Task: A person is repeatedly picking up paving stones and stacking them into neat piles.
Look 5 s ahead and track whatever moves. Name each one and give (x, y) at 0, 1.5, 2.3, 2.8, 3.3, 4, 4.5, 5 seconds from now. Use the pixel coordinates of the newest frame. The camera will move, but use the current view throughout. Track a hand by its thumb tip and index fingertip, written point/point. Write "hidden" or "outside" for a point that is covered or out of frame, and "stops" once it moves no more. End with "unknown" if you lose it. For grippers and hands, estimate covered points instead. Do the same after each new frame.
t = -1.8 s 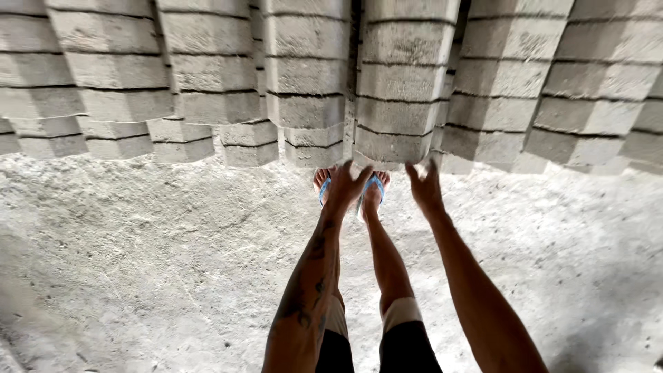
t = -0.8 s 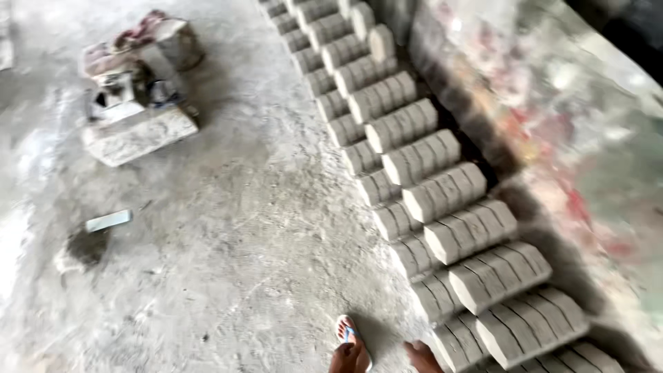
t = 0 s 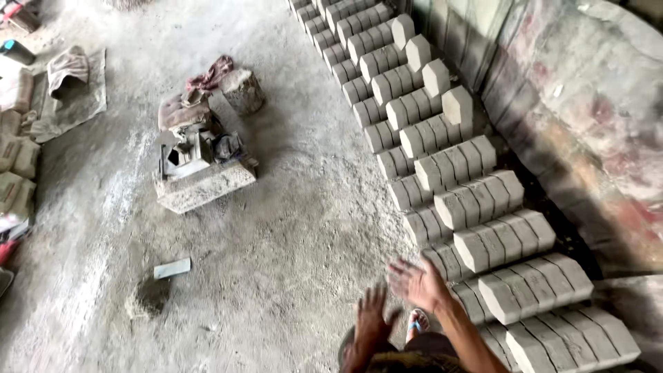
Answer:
grey hexagonal paving stone: (457, 106) (457, 106) (470, 104) (461, 115) (377, 141) (375, 230) (430, 283) (471, 361)
left hand: (399, 304)/(383, 283) (418, 85)/(416, 92) (472, 85)/(465, 88) (461, 98)/(451, 101) (382, 135)/(376, 135) (384, 228)/(387, 211) (445, 282)/(441, 263) (494, 369)/(482, 336)
right hand: (421, 249)/(395, 258) (448, 98)/(437, 112) (474, 95)/(473, 111) (465, 103)/(469, 125) (396, 130)/(388, 137) (387, 240)/(375, 247) (448, 299)/(430, 305) outside

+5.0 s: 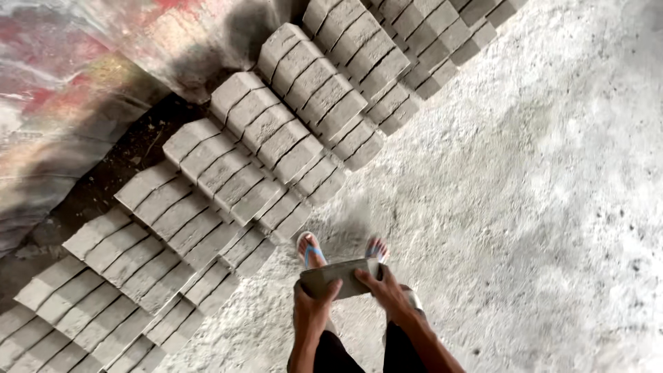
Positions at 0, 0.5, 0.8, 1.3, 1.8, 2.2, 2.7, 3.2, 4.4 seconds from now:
grey hexagonal paving stone: (340, 279) (422, 169) (414, 116) (397, 103) (397, 99) (396, 99) (340, 128) (340, 128) hidden
left hand: (337, 285)/(305, 283) (421, 168)/(392, 184) (417, 118)/(390, 133) (396, 106)/(370, 117) (398, 98)/(369, 115) (398, 91)/(374, 109) (389, 147)/(379, 155) (356, 303)/(327, 293) outside
right hand: (357, 275)/(371, 267) (429, 158)/(429, 164) (413, 107)/(421, 107) (400, 91)/(405, 80) (403, 81)/(408, 71) (400, 81)/(416, 83) (396, 135)/(395, 151) (314, 285)/(331, 307) outside

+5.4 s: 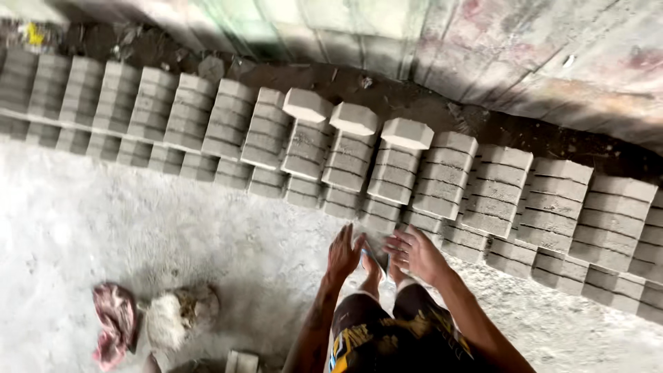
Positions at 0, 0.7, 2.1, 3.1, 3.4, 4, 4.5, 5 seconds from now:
grey hexagonal paving stone: (407, 134) (408, 134) (426, 315) (622, 370) outside outside outside outside
left hand: (366, 233)/(353, 222) (403, 126)/(383, 128) (447, 314)/(415, 295) outside/(636, 353) outside outside outside outside
right hand: (410, 220)/(392, 229) (416, 132)/(432, 141) (461, 324)/(455, 329) outside outside outside outside outside

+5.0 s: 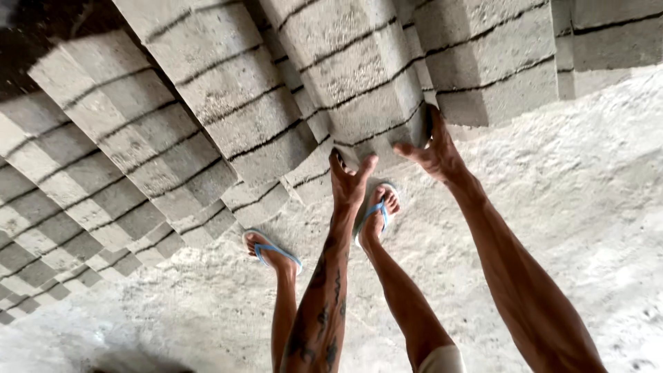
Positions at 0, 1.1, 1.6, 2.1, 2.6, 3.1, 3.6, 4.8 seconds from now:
grey hexagonal paving stone: (381, 145) (261, 144) stops
left hand: (375, 157)/(339, 149) (353, 216)/(337, 203) outside/(220, 363) outside outside outside outside outside
right hand: (393, 146)/(430, 104) (406, 160)/(415, 154) (215, 357)/outside outside outside outside outside outside

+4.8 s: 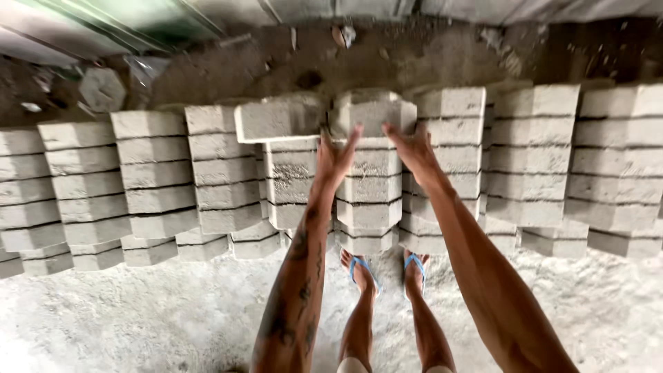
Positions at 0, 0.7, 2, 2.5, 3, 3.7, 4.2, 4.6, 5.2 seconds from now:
grey hexagonal paving stone: (373, 117) (379, 234) outside outside outside outside outside outside outside
left hand: (366, 124)/(331, 125) (382, 236)/(339, 220) outside unknown
right hand: (380, 119)/(416, 122) (378, 232)/(411, 224) outside outside outside outside outside outside outside

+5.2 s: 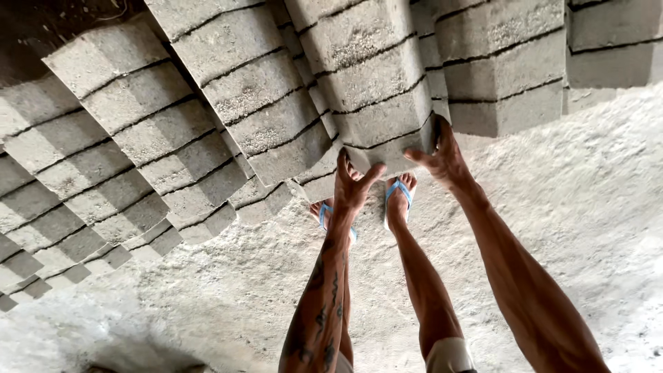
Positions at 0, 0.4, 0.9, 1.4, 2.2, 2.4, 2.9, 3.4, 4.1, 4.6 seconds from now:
grey hexagonal paving stone: (387, 151) (388, 151) (390, 142) (391, 149) (393, 153) (393, 156) (390, 152) (391, 148) (285, 171) (285, 171)
left hand: (383, 165)/(344, 150) (386, 165)/(344, 150) (384, 161)/(353, 151) (385, 158)/(351, 145) (386, 156)/(346, 147) (385, 157)/(345, 149) (385, 155)/(350, 152) (384, 166)/(357, 155) (396, 195)/(371, 176) (341, 232)/(354, 230)
right hand: (402, 151)/(435, 112) (404, 154)/(434, 121) (400, 150)/(425, 131) (458, 160)/(431, 163) (399, 148)/(426, 125) (401, 147)/(427, 126) (399, 147)/(432, 132) (402, 142)/(431, 133) (392, 156)/(425, 147) (395, 196)/(427, 180)

